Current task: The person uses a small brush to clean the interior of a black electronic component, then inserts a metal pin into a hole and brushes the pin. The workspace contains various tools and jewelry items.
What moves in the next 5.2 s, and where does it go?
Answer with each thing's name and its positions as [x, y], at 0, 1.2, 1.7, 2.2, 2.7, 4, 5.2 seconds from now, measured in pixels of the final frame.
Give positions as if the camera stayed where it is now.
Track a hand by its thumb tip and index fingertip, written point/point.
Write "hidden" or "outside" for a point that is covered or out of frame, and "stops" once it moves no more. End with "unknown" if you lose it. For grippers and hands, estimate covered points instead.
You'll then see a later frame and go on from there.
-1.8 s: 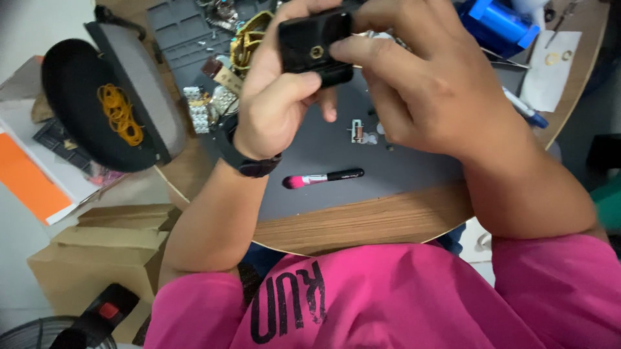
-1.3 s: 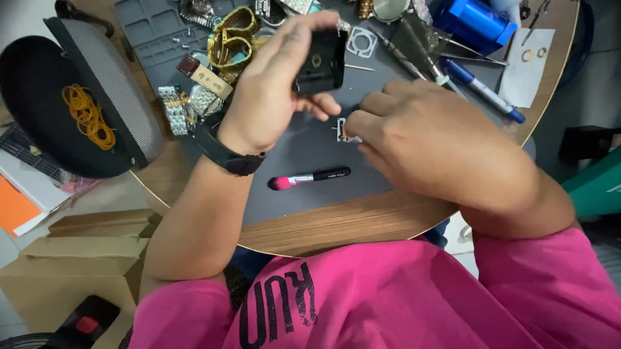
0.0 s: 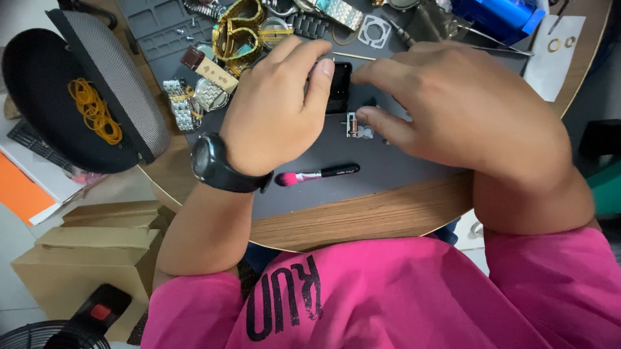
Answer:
black square clock movement case: [335, 87] hidden hidden [333, 110] stops
small pink brush with black handle: [317, 174] [435, 56] [486, 15] [457, 60] [440, 77] [441, 67] [469, 30]
small black gear: hidden hidden hidden [339, 75] [334, 55] [351, 71] [353, 70]
left hand: [326, 64]/[328, 49] [374, 102]/[380, 104] [382, 89]/[386, 94] [330, 79]/[335, 66] [334, 78]/[326, 63] [357, 73]/[336, 22] [356, 79]/[328, 12]
right hand: [366, 115]/[357, 82] [462, 63]/[453, 33] outside [506, 57]/[497, 20] [462, 84]/[477, 53] [461, 64]/[457, 47] [498, 25]/[497, 6]

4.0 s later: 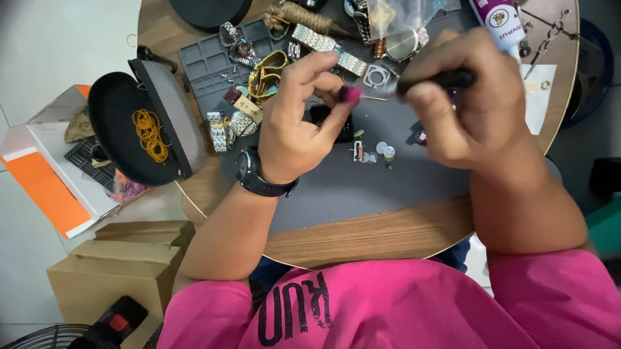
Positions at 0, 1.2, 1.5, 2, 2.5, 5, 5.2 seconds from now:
small pink brush with black handle: [403, 86] [422, 62] [426, 51] [416, 82] [415, 74] [490, 96] [434, 112]
small black gear: [343, 93] [346, 93] [340, 84] [337, 86] [337, 91] [375, 135] [375, 135]
small white plastic gear: [389, 152] [389, 152] [389, 152] [389, 152] [389, 152] [383, 138] [349, 102]
left hand: [351, 96]/[331, 58] [350, 102]/[325, 51] [346, 91]/[348, 68] [327, 89]/[342, 76] [328, 89]/[340, 92] [379, 134]/[380, 130] [336, 105]/[341, 96]
right hand: [417, 84]/[418, 74] [440, 58]/[445, 46] [448, 46]/[451, 38] [434, 89]/[443, 71] [431, 88]/[438, 69] [535, 106]/[519, 78] [450, 112]/[445, 96]

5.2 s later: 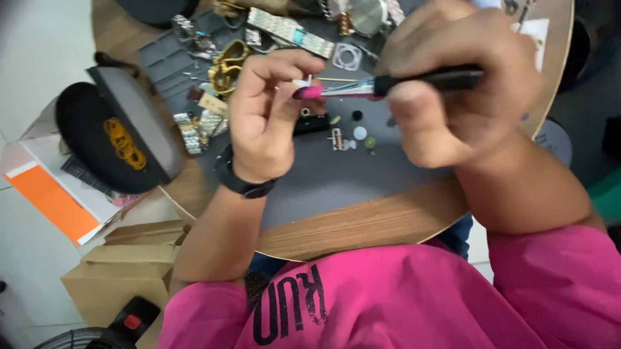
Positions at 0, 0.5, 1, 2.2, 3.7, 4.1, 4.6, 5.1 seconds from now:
small pink brush with black handle: [382, 86] [344, 70] [325, 95] [337, 66] [354, 76] [420, 66] [409, 80] [403, 83]
small white plastic gear: [304, 84] [271, 85] [268, 75] [287, 70] [301, 72] [332, 95] [338, 98] [343, 100]
left hand: [287, 90]/[294, 78] [262, 81]/[280, 77] [258, 74]/[273, 74] [272, 74]/[285, 60] [301, 84]/[283, 45] [328, 99]/[337, 89] [358, 106]/[354, 111] [368, 138]/[377, 125]
right hand: [399, 85]/[397, 66] [356, 89]/[374, 58] [337, 115]/[342, 83] [350, 65]/[359, 43] [366, 61]/[377, 55] [456, 40]/[452, 48] [434, 54]/[424, 71] [424, 62]/[418, 72]

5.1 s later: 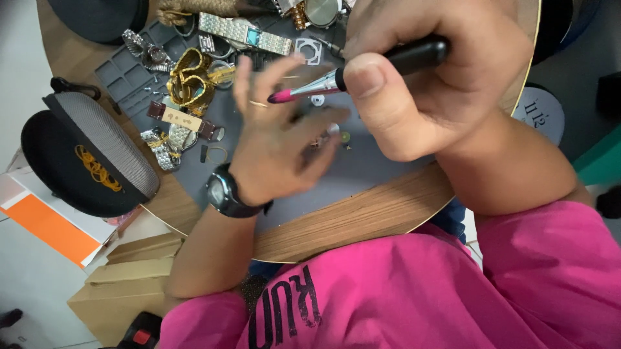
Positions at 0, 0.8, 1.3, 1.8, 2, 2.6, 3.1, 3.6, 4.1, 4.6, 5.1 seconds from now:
small pink brush with black handle: [343, 78] [343, 85] [285, 58] [256, 87] [263, 73] [259, 83] [258, 114] [256, 107] [271, 62] [258, 111] [268, 82]
small white gear with shaft: [330, 146] [341, 153] [229, 76] [206, 64] [209, 65] [211, 62] [214, 68] [216, 72] [220, 68] [218, 70] [221, 65]
left hand: [339, 133]/[346, 118] [339, 154]/[334, 155] [206, 84]/[208, 77] [183, 68]/[192, 64] [188, 69]/[199, 65] [182, 65]/[198, 68] [181, 66]/[199, 78] [182, 63]/[200, 79] [187, 62]/[202, 72] [186, 62]/[205, 75] [186, 62]/[203, 68]
right hand: [356, 54]/[361, 63] [357, 63]/[361, 71] [299, 63]/[306, 31] [265, 105]/[265, 72] [277, 93]/[280, 58] [276, 106]/[275, 72] [261, 134]/[261, 110] [261, 126]/[260, 102] [288, 84]/[290, 47] [265, 133]/[261, 106] [272, 92]/[275, 82]

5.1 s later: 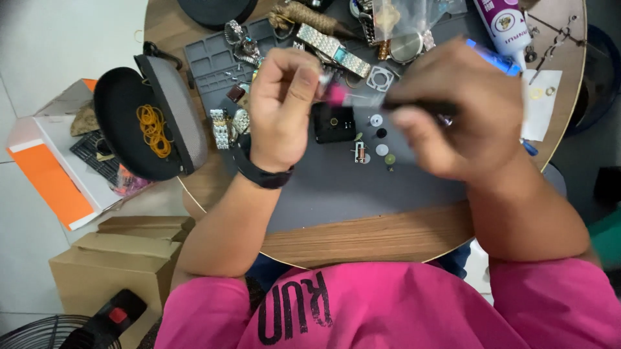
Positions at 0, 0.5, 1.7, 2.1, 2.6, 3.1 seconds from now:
small pink brush with black handle: [388, 102] [389, 96] [406, 92] [397, 105] [379, 120] [368, 120]
left hand: [309, 69]/[314, 77] [330, 81]/[332, 73] [327, 89]/[344, 88] [333, 94]/[331, 91] [326, 90]/[316, 91] [307, 84]/[323, 95]
right hand: [398, 110]/[385, 103] [401, 109]/[394, 92] [427, 88]/[426, 78] [412, 111]/[401, 100] [389, 133]/[382, 122] [382, 137]/[373, 126]

